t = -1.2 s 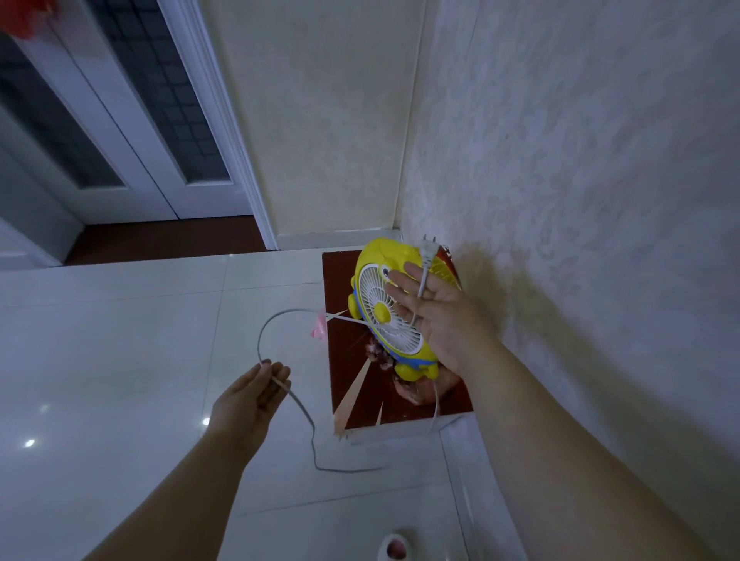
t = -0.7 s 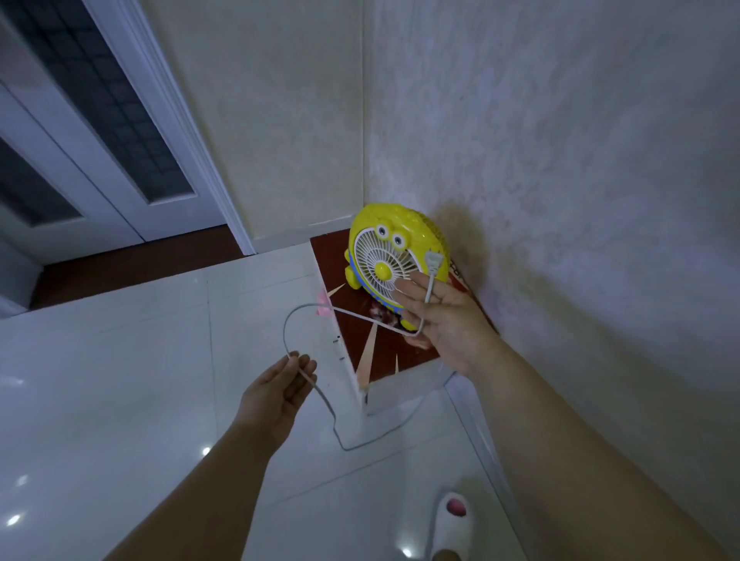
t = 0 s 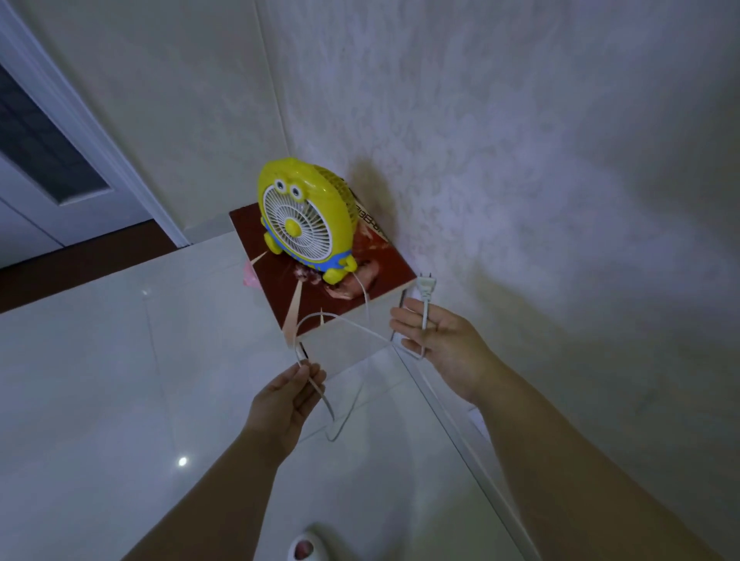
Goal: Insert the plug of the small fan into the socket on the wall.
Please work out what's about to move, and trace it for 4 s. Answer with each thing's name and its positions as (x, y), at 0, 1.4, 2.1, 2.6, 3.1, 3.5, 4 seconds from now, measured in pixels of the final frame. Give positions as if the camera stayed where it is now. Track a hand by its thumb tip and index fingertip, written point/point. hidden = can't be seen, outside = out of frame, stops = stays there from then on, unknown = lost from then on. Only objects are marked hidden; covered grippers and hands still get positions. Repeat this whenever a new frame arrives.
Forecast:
white fan power cord with plug: (425, 287) (466, 435) (450, 431) (435, 439) (436, 446) (436, 449) (435, 441)
left hand: (306, 371)/(313, 364) (382, 476)/(383, 468) (374, 454)/(374, 449) (378, 451)/(381, 446) (384, 451)/(384, 435) (404, 459)/(408, 444) (409, 450)/(410, 435)
right hand: (408, 332)/(402, 303) (457, 451)/(447, 442) (440, 441)/(434, 435) (427, 447)/(423, 443) (432, 451)/(430, 458) (440, 468)/(437, 462) (432, 444)/(435, 438)

